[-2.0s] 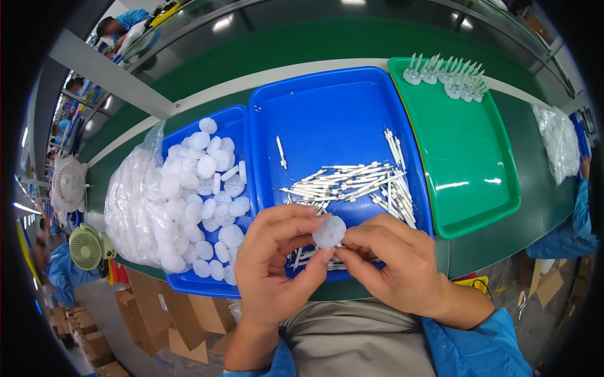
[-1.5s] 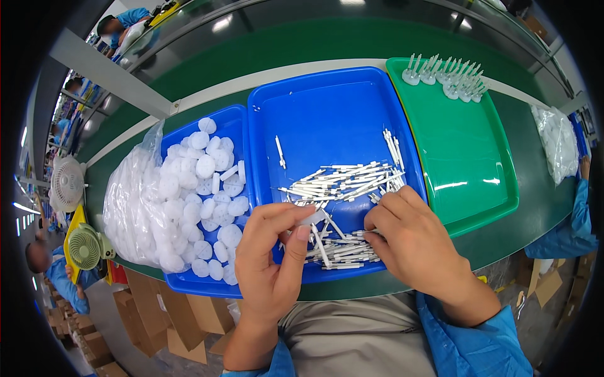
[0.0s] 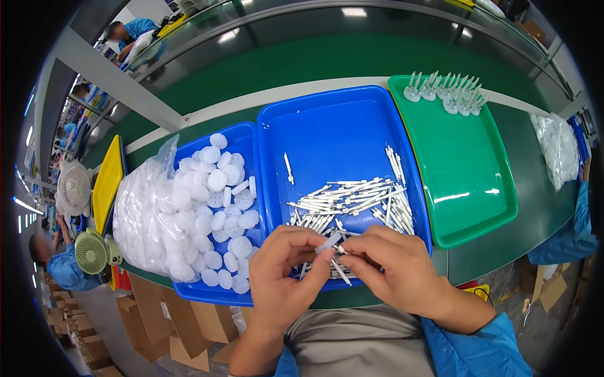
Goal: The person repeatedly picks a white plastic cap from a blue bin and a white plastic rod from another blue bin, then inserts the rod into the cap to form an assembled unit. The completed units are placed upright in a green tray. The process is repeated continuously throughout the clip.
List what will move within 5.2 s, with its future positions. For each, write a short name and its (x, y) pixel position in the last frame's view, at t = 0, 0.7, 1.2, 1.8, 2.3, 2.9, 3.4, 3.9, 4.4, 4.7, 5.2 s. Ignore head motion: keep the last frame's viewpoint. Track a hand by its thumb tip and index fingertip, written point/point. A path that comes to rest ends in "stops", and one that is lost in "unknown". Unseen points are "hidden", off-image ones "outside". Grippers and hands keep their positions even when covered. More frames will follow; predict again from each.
round white plastic cap: (328, 242) (339, 244) (328, 245) (329, 249) (330, 249) (323, 240) (314, 232) (314, 231) (313, 231) (320, 238) (324, 249)
white plastic rod: (341, 272) (351, 270) hidden hidden hidden (323, 271) (318, 258) (321, 259) (326, 257) (330, 263) (339, 279)
white plastic rod: (341, 250) hidden hidden hidden hidden (331, 267) (322, 259) (324, 260) (329, 258) (333, 264) (341, 279)
white plastic rod: hidden hidden hidden hidden hidden (350, 235) (336, 242) (340, 247) (340, 247) (339, 249) (337, 255)
left hand: (328, 254)/(320, 241) (341, 253)/(334, 241) (324, 261)/(321, 237) (326, 264)/(327, 243) (327, 266)/(325, 249) (313, 249)/(318, 231) (302, 241)/(300, 217) (302, 241)/(301, 220) (305, 245)/(303, 223) (312, 255)/(310, 235) (325, 260)/(316, 245)
right hand: (345, 259)/(344, 247) (353, 253)/(353, 248) (343, 261)/(342, 246) (342, 268)/(340, 252) (342, 269)/(342, 254) (358, 252)/(359, 234) (354, 254)/(353, 243) (357, 264)/(342, 243) (354, 264)/(343, 241) (346, 263)/(342, 246) (341, 267)/(342, 260)

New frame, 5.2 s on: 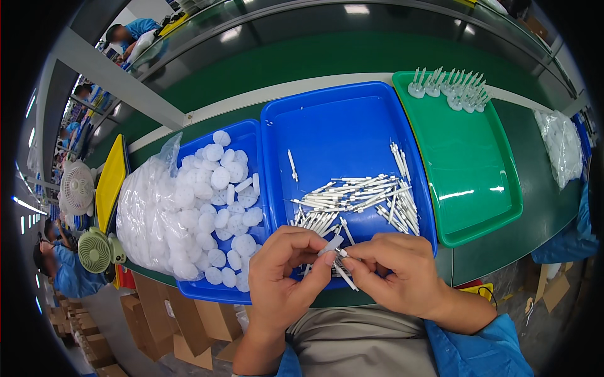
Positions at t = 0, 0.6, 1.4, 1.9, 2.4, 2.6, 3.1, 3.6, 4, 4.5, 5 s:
round white plastic cap: (330, 246) (330, 241) (330, 236) (319, 228) (323, 229) (324, 229) (327, 237) (330, 244) stops
white plastic rod: (344, 276) (340, 271) (334, 264) (316, 260) (332, 257) (335, 255) (338, 263) (345, 274) (345, 274) hidden hidden
white plastic rod: (347, 276) (344, 271) (339, 263) (319, 260) (336, 258) (338, 256) (340, 264) (347, 271) hidden hidden hidden
white plastic rod: (343, 253) hidden hidden (330, 262) (344, 252) (345, 249) hidden hidden hidden hidden hidden
left hand: (331, 257)/(321, 242) (326, 258)/(319, 240) (324, 253)/(327, 234) (304, 235)/(304, 214) (313, 243)/(313, 226) (314, 243)/(315, 226) (318, 252)/(318, 234) (330, 252)/(321, 242) (329, 250)/(322, 241) (329, 260)/(322, 237) (331, 259)/(328, 241)
right hand: (347, 265)/(348, 257) (347, 261)/(346, 247) (345, 256)/(346, 242) (351, 249)/(355, 241) (355, 254)/(354, 244) (354, 258)/(353, 246) (350, 255)/(352, 244) (348, 259)/(354, 254) (345, 257)/(349, 249) (344, 261)/(345, 249) (346, 265)/(347, 252)

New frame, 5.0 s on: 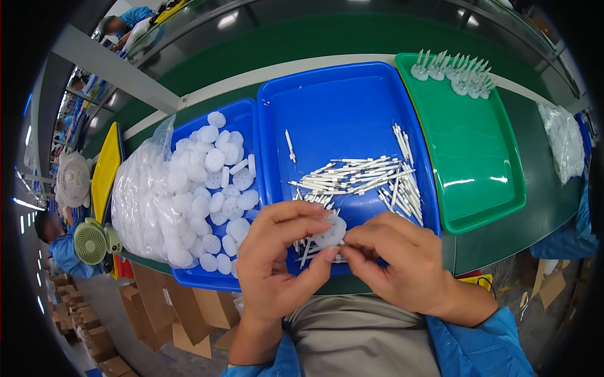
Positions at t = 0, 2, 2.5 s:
left hand: (330, 245)/(327, 226) (309, 217)/(307, 199) (314, 216)/(309, 199)
right hand: (345, 251)/(347, 237) (386, 232)/(389, 219) (372, 234)/(370, 220)

